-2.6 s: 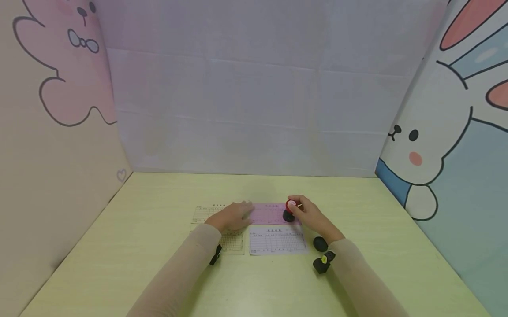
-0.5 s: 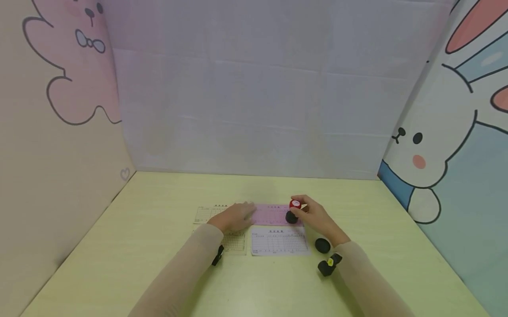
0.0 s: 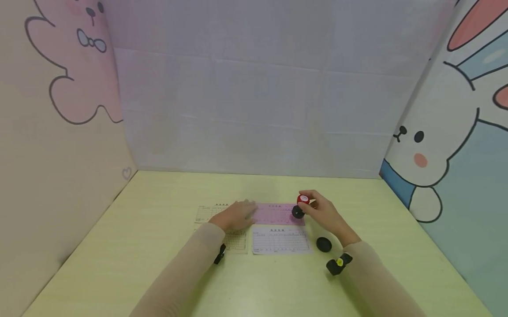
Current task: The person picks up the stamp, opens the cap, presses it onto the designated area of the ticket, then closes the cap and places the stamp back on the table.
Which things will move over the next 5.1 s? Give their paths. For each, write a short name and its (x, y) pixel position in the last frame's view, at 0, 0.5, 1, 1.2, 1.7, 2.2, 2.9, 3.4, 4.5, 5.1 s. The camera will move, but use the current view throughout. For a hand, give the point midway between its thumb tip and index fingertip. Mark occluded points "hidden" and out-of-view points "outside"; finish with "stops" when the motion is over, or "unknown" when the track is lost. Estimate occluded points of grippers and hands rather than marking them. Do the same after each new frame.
red and black stamp: (300, 207) (301, 207) (300, 207) (298, 208) (291, 210) (287, 212) (287, 214) (282, 216) (252, 226) (239, 233)
left hand: (255, 212) (256, 212) (250, 210) (244, 211) (230, 215) (210, 223) (195, 233) (194, 237) stops
right hand: (297, 199) (298, 200) (297, 200) (295, 201) (287, 204) (283, 206) (283, 207) (279, 210) (247, 220) (232, 227)

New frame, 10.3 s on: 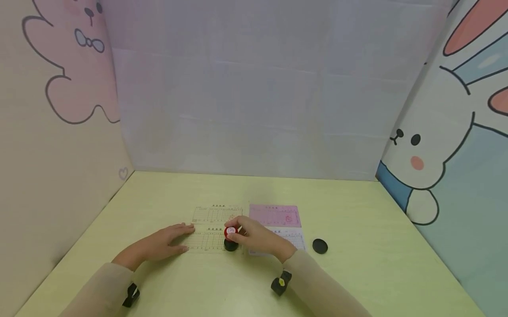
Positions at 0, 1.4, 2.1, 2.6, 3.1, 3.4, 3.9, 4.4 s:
red and black stamp: (231, 239) (231, 238) (238, 230) (248, 231) (260, 231) (265, 232) (274, 233) (285, 233)
right hand: (225, 232) (224, 232) (233, 223) (242, 224) (253, 225) (260, 226) (269, 227) (280, 228)

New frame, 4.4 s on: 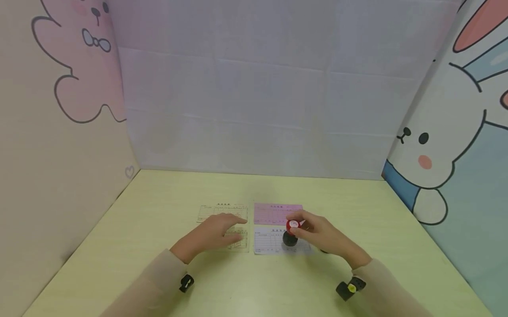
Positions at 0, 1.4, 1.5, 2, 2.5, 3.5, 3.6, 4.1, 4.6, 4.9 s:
red and black stamp: (291, 232) (307, 236) (307, 237) (304, 237) stops
left hand: (243, 230) (256, 242) stops
right hand: (287, 227) (304, 229) (303, 230) (300, 231) stops

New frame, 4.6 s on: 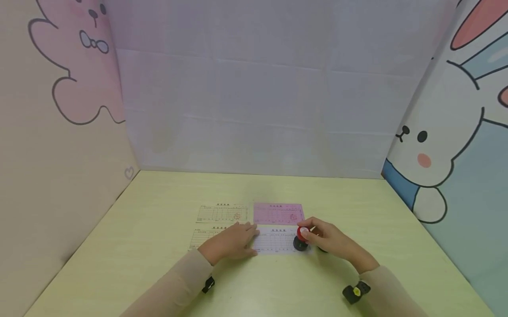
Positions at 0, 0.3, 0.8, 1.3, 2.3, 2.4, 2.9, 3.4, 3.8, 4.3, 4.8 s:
red and black stamp: (302, 239) (302, 238) (302, 238) (302, 239) (302, 239) (302, 238) (302, 238) (302, 238) (303, 238) (304, 234) (311, 226)
right hand: (299, 230) (299, 231) (299, 232) (298, 231) (299, 232) (299, 232) (299, 231) (299, 230) (299, 233) (302, 229) (309, 221)

